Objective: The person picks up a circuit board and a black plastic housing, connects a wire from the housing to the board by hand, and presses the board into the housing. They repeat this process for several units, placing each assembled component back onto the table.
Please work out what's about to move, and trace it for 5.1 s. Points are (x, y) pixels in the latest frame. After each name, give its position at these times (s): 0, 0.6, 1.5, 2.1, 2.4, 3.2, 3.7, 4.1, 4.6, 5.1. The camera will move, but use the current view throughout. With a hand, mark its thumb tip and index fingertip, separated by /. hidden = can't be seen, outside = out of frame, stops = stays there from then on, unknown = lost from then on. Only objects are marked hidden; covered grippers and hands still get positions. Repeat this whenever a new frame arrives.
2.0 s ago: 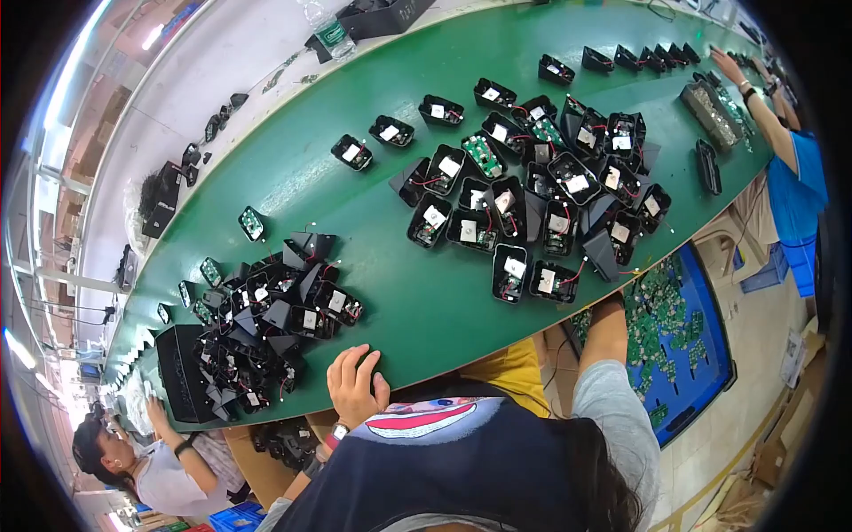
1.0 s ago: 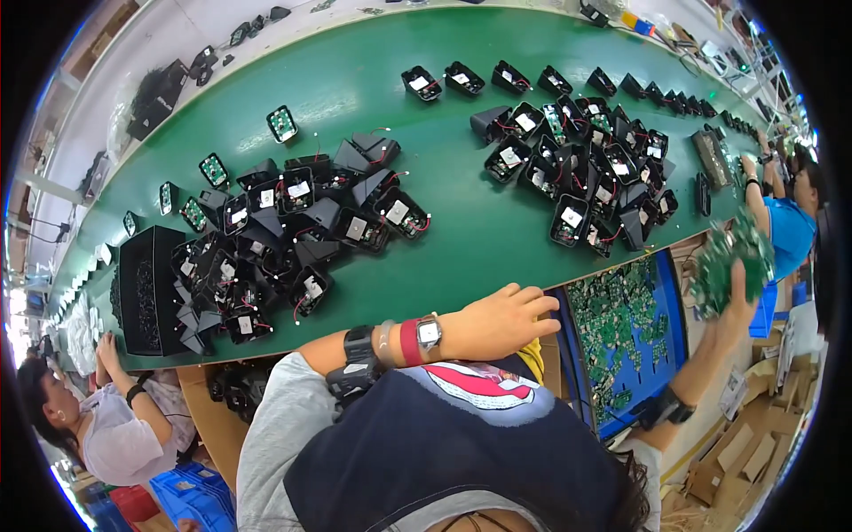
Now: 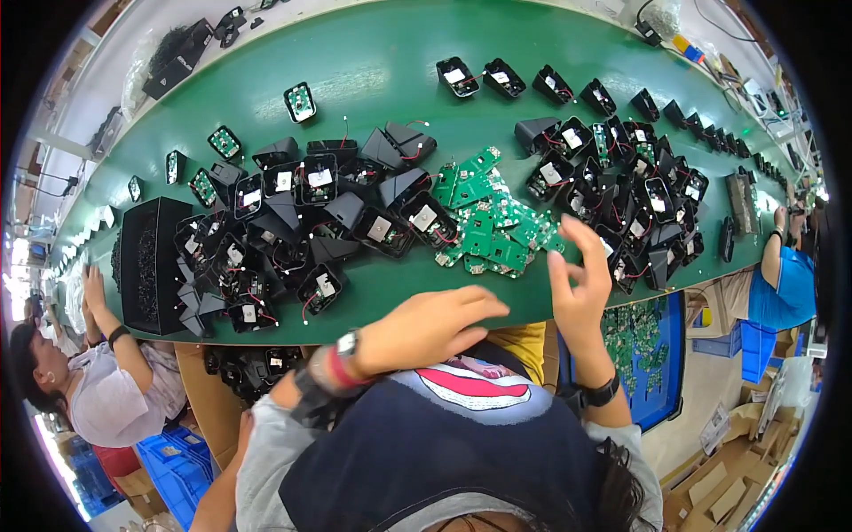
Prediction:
black plastic housing: (457, 77) (455, 83) (454, 193) (452, 215) (446, 212) (467, 229) (471, 233) (481, 237) (488, 240) (486, 246)
green circuit board: hidden hidden hidden (504, 167) (519, 153) (495, 191) (497, 198) (495, 198) (492, 205) (502, 220)
left hand: (481, 337)/(503, 314) (452, 90)/(461, 69) (445, 165)/(466, 154) (470, 191)/(476, 183) (476, 197)/(477, 184) (491, 223)/(500, 208) (500, 226)/(505, 211) (476, 214)/(503, 182) (488, 207)/(509, 174) (468, 186)/(513, 192)
right hand: (555, 256)/(564, 225) (551, 271)/(550, 265) (497, 163)/(499, 138) (545, 162)/(534, 148) (548, 190)/(556, 164) (517, 225)/(512, 213) (519, 231)/(518, 222) (504, 240)/(497, 226) (502, 224)/(502, 199) (529, 208)/(514, 187)

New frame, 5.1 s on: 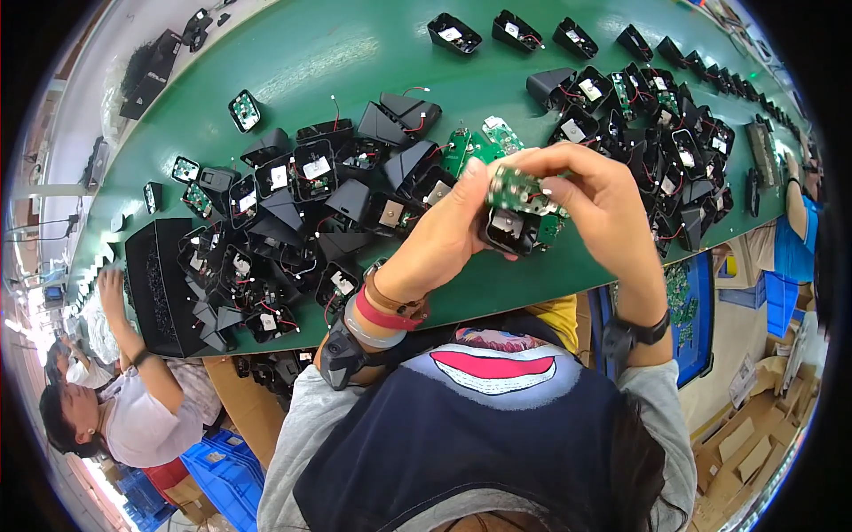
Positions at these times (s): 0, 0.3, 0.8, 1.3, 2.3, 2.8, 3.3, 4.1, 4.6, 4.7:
black plastic housing: (510, 226) (509, 223) (497, 207) (483, 194) (493, 200) (488, 198) (497, 197) (488, 188) (491, 194) (498, 196)
green circuit board: (523, 193) (507, 183) (502, 197) (493, 192) (504, 200) (498, 197) (512, 193) (494, 188) (495, 194) (500, 197)
left hand: (480, 160)/(532, 159) (510, 205)/(519, 145) (524, 233)/(509, 152) (502, 215)/(493, 136) (514, 229)/(511, 145) (509, 218)/(508, 136) (543, 231)/(530, 135) (492, 193)/(486, 114) (491, 199)/(496, 119) (496, 202)/(498, 118)
right hand: (552, 177)/(532, 154) (537, 168)/(518, 140) (519, 207)/(514, 190) (521, 201)/(521, 184) (522, 213)/(522, 197) (518, 191)/(517, 164) (538, 174)/(524, 142) (497, 171)/(507, 123) (509, 190)/(518, 134) (513, 194)/(520, 135)

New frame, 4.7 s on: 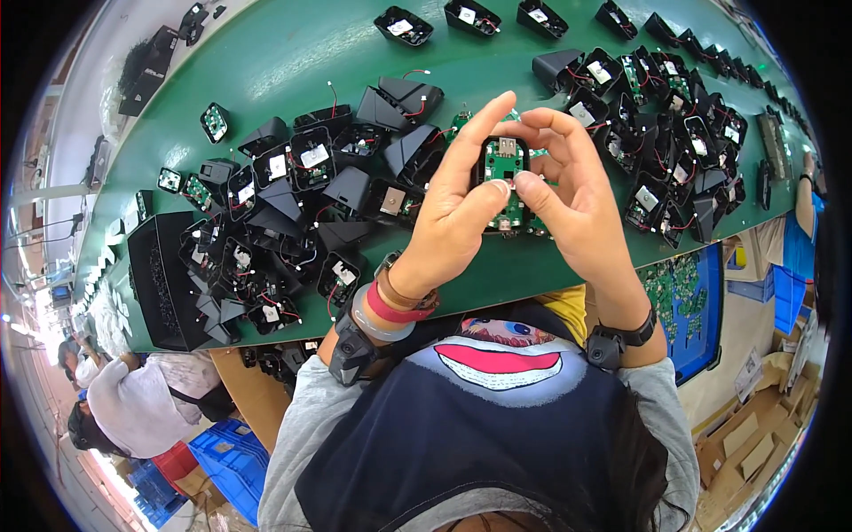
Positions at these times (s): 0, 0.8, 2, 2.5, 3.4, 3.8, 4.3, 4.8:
black plastic housing: (501, 182) (501, 185) hidden (266, 81) stops
black plastic housing: (403, 27) (403, 27) (388, 38) (416, 115) (441, 147) (449, 149) (481, 147) (479, 156)
green circuit board: (503, 182) (503, 185) hidden (266, 80) stops
left hand: (498, 188)/(499, 100) (494, 192)/(495, 110) (381, 41)/(397, 23) (403, 80)/(399, 19) (478, 159)/(474, 146) (462, 162)/(467, 130) (496, 179)/(454, 101) (506, 194)/(479, 107)
right hand: (517, 179)/(523, 117) (504, 209)/(504, 126) (570, 231)/(568, 228) (566, 186)/(576, 160) (501, 167)/(490, 109) (500, 171)/(494, 119) (514, 157)/(515, 118) (509, 148)/(515, 138)

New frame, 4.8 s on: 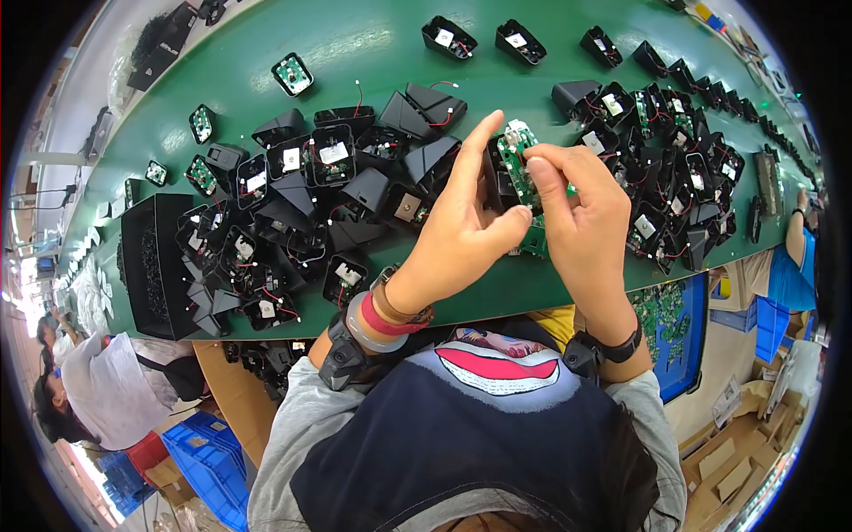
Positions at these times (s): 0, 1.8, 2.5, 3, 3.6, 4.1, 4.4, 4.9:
black plastic housing: (503, 173) (500, 200) (504, 185) (504, 186) (503, 197) (449, 166) (328, 53) (324, 63)
black plastic housing: (449, 37) (449, 37) (449, 37) (449, 37) (449, 37) (449, 37) (449, 37) (396, 44)
green circuit board: (518, 170) (508, 201) (503, 184) (504, 185) (504, 196) (452, 164) (330, 55) (324, 63)
left hand: (526, 211)/(508, 126) (509, 215)/(513, 148) (509, 214)/(497, 128) (506, 214)/(495, 125) (505, 198)/(523, 159) (447, 196)/(417, 107) (329, 43)/(344, 42) (405, 39)/(421, 8)
right hand: (532, 168)/(538, 160) (525, 203)/(521, 142) (527, 195)/(523, 182) (524, 204)/(520, 188) (513, 199)/(537, 172) (607, 222)/(608, 213) (568, 255)/(570, 255) (559, 265)/(561, 265)

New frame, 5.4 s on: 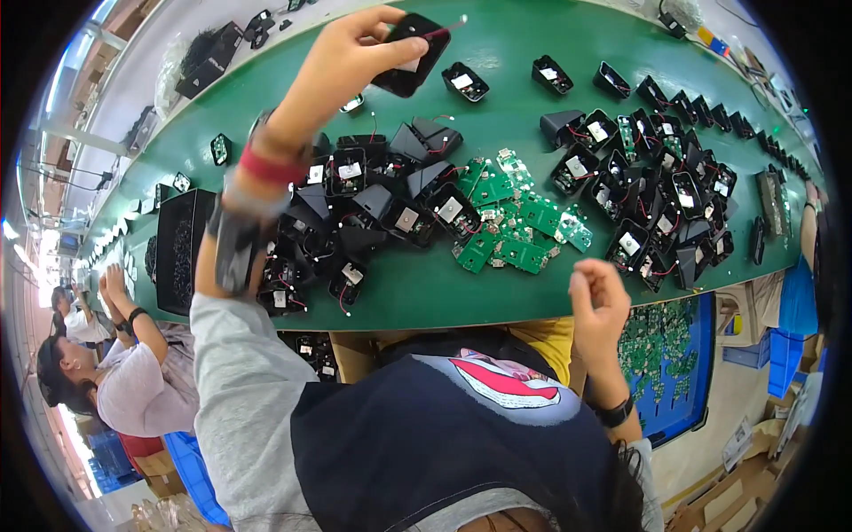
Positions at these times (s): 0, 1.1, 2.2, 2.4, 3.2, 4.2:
black plastic housing: (410, 55) (466, 217) (490, 215) (484, 212) (474, 214) (470, 216)
green circuit board: hidden (498, 178) (488, 212) stops
left hand: (423, 45)/(422, 30) (486, 194)/(495, 190) (516, 239)/(502, 163) (507, 234)/(493, 165) (491, 239)/(485, 159) (484, 241)/(491, 161)
right hand: (574, 278)/(574, 271) (516, 205)/(514, 198) (506, 207)/(504, 193) (497, 189)/(497, 179) (506, 214)/(505, 202) (504, 221)/(507, 209)

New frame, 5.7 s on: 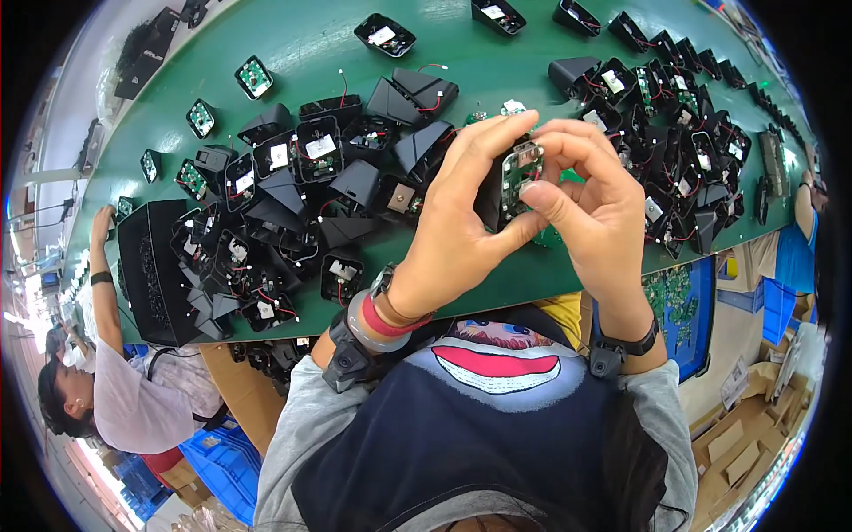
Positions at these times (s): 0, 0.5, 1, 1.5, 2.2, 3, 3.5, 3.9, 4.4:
black plastic housing: (503, 186) (498, 175) (496, 180) (495, 173) (279, 76) (269, 73) (251, 68) stops
black plastic housing: (383, 36) (383, 36) (383, 36) (383, 36) (383, 36) (355, 7) (468, 171) (478, 162) (472, 182)
green circuit board: (522, 177) (516, 172) (508, 180) (497, 172) (281, 77) (270, 73) (251, 68) stops
green circuit board: hidden hidden hidden hidden hidden hidden (566, 133) (526, 184) (491, 186)
left hand: (539, 214)/(523, 114) (531, 211)/(511, 104) (496, 188)/(513, 125) (490, 191)/(504, 115) (280, 64)/(296, 42) (345, 15)/(339, 4) (466, 139)/(491, 122) (510, 168)/(520, 160) (462, 152)/(499, 142)
right hand: (529, 185)/(531, 151) (519, 158)/(531, 127) (513, 167)/(498, 133) (497, 187)/(504, 125) (628, 263)/(634, 238) (556, 157)/(559, 139) (572, 147)/(575, 133) (557, 168)/(541, 130) (509, 152)/(503, 125)

